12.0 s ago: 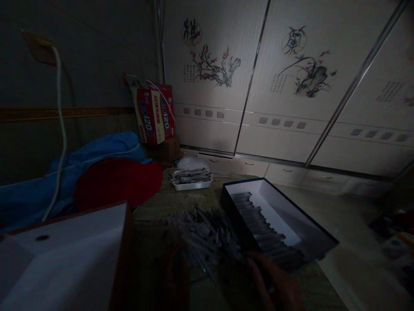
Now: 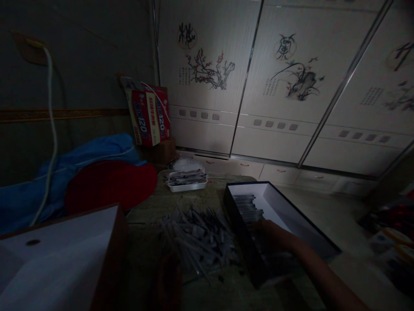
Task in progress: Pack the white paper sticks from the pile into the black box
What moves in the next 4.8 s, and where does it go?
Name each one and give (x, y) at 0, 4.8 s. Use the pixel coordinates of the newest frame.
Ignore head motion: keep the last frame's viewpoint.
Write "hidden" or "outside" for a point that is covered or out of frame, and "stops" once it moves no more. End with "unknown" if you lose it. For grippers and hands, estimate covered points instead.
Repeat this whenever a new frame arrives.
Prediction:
black box with white interior: (275, 230) (253, 209)

